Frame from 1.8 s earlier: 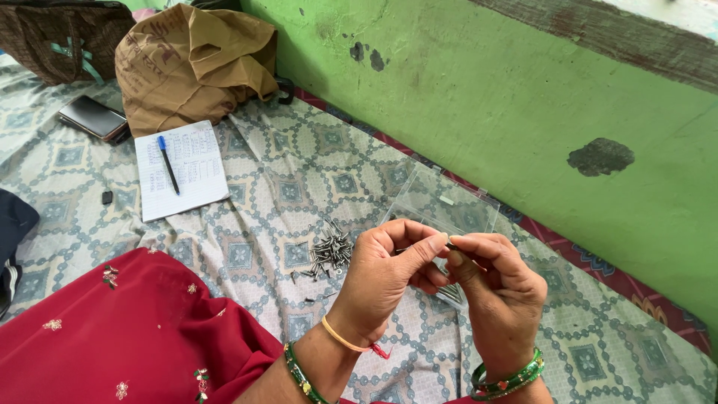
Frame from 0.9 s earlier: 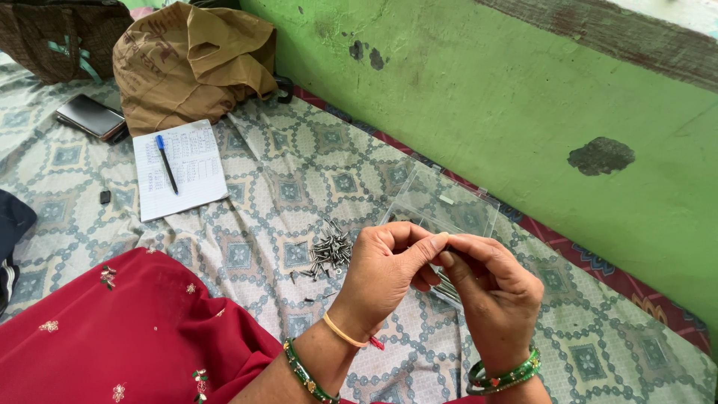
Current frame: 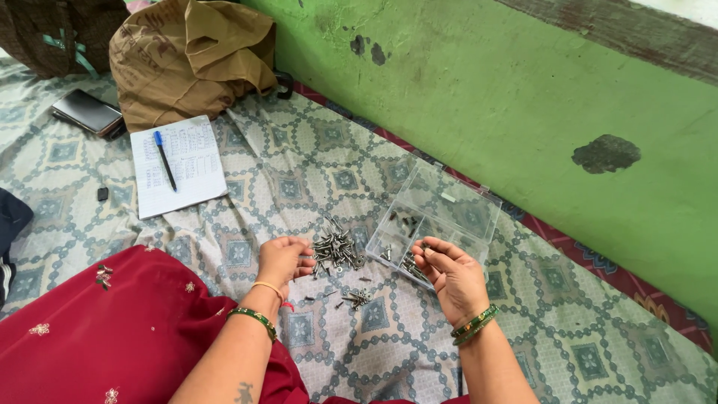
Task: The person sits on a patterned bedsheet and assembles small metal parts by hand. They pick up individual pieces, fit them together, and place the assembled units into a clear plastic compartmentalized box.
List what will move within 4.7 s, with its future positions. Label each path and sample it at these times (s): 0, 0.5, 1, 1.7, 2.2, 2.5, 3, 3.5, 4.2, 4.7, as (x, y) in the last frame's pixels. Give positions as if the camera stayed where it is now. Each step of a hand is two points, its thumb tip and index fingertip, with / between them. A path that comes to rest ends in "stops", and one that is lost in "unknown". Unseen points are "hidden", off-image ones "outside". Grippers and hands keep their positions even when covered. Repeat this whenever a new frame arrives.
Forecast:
long silver screw: hidden hidden hidden hidden hidden hidden (339, 223) (344, 226) (325, 200) (400, 221)
left hand: (305, 244)/(307, 245) (300, 258)/(297, 257) (326, 258)/(330, 236) (302, 265)/(308, 258) (316, 285)/(316, 279) (315, 260)/(316, 255) (336, 216)/(332, 222) (343, 205)/(340, 221) (321, 200)/(322, 197) (392, 207)/(386, 208)
right hand: (430, 251)/(426, 240) (427, 244)/(426, 238) (430, 208)/(429, 204) (431, 233)/(426, 222) (428, 233)/(422, 224) (432, 237)/(424, 227) (406, 265)/(400, 257) (404, 273)/(397, 267) (406, 279)/(401, 270) (417, 243)/(406, 231)

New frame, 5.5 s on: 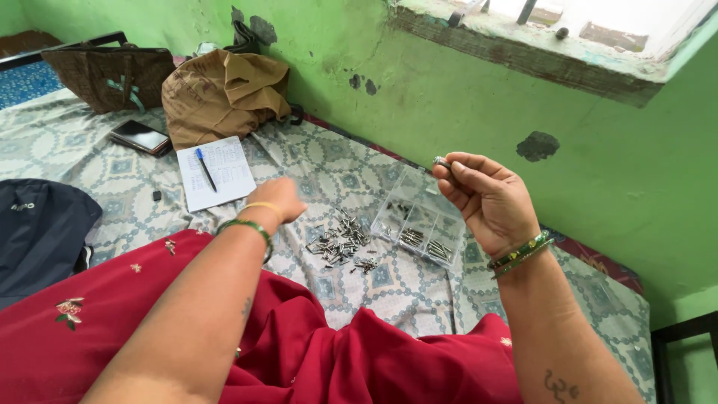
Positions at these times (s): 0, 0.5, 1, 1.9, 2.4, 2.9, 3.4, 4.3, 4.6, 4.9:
long silver screw: (444, 164) (434, 174) (450, 174) (461, 175) (454, 174) (420, 176) (415, 183) (428, 194) (441, 182) (438, 173)
left hand: (303, 206)/(288, 201) (264, 273)/(240, 267) (359, 290)/(336, 272) (397, 261)/(373, 278) (395, 341)/(383, 321) (397, 340)/(382, 322) (395, 335)/(387, 326) (417, 300)/(411, 287) (440, 197)/(440, 190) (436, 165)/(433, 168)
right hand: (461, 166)/(452, 158) (451, 175)/(441, 168) (467, 177)/(457, 168) (480, 178)/(469, 169) (475, 178)/(463, 169) (434, 178)/(426, 172) (429, 184)/(420, 179) (443, 195)/(434, 187) (459, 183)/(451, 176) (451, 181)/(446, 172)

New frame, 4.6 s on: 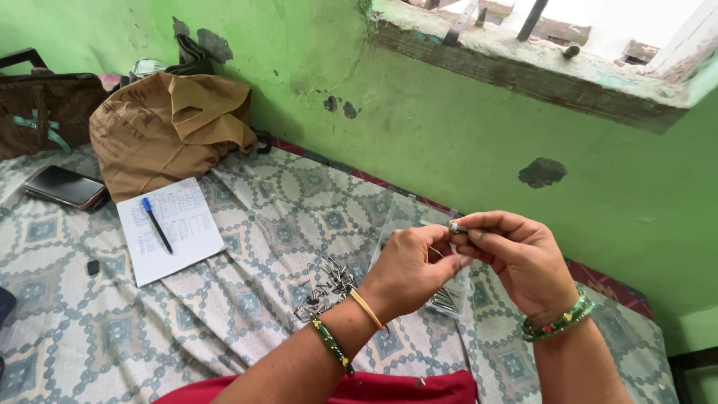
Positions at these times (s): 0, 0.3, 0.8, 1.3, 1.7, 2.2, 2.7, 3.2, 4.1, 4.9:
long silver screw: (459, 229) (456, 221) (446, 217) (446, 225) stops
left hand: (468, 256)/(463, 244) (457, 216)/(451, 218) (443, 218)/(442, 212) (441, 228)/(442, 218) (443, 229)/(444, 223) stops
right hand: (480, 230)/(469, 221) (470, 227)/(461, 216) (465, 222)/(458, 212) (466, 227)/(457, 218) stops

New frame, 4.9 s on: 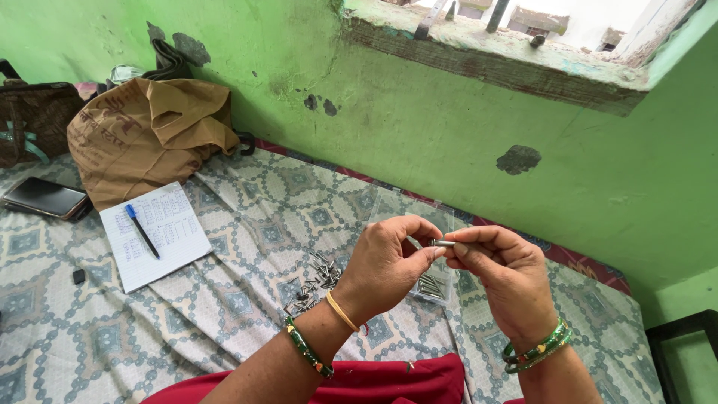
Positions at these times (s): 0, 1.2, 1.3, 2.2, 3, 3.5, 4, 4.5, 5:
long silver screw: (443, 244) (465, 253) stops
left hand: (441, 250)/(440, 240) (459, 258)/(460, 251) (457, 254)/(461, 250) (457, 259)/(458, 246) (458, 258)/(459, 246) (458, 258)/(459, 246) (458, 259)/(460, 246) (457, 251)/(457, 248) (456, 244)/(453, 257)
right hand: (466, 246)/(458, 235) (489, 259)/(481, 243) (490, 259)/(484, 243) (488, 258)/(483, 242) (489, 261)/(486, 243) (488, 262)/(486, 244) (487, 261)/(484, 243) stops

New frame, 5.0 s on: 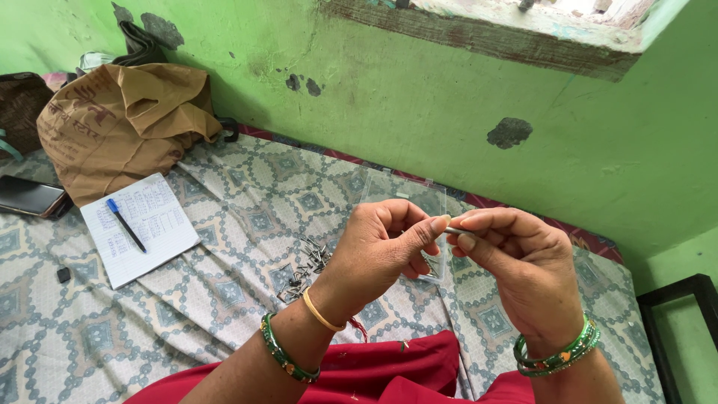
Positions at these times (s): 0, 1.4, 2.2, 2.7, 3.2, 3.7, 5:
long silver screw: (453, 230) (448, 231) (448, 235) (443, 239) (443, 241) (445, 246) (445, 249)
left hand: (440, 222)/(438, 236) (441, 238)/(439, 226) (437, 229)/(434, 236) (436, 229)/(434, 232) (439, 249)/(446, 239) (445, 255)/(446, 249) (452, 259)/(455, 247)
right hand: (469, 241)/(468, 222) (468, 242)/(466, 221) (463, 243)/(461, 226) (451, 251)/(447, 232) (445, 256)/(441, 231) (435, 261)/(432, 230) (434, 262)/(449, 224)

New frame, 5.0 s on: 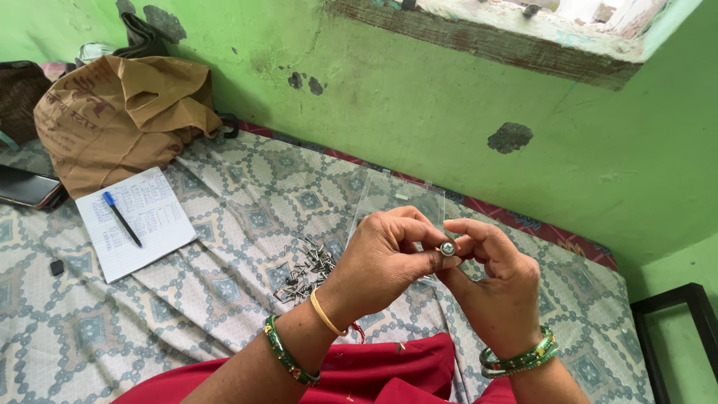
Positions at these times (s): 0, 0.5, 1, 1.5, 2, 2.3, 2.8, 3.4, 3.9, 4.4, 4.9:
long silver screw: (447, 249) (447, 250) (448, 252) (422, 229) hidden hidden hidden hidden hidden hidden hidden
left hand: (453, 259)/(456, 247) (456, 260)/(455, 247) (456, 264)/(455, 250) (430, 230)/(422, 235) (428, 217)/(413, 247) (411, 209)/(405, 239) (361, 220)/(357, 235) (305, 244)/(301, 247) (290, 265)/(297, 260) (315, 276)/(322, 270) (302, 305)/(294, 273)
right hand: (435, 262)/(451, 225) (434, 262)/(450, 228) (434, 262)/(451, 229) (433, 247)/(435, 228) (423, 240)/(417, 230) (410, 230)/(404, 224) (371, 237)/(373, 232) (370, 245)/(368, 240) (352, 272)/(345, 266) (332, 308)/(322, 286) (332, 304)/(332, 279)

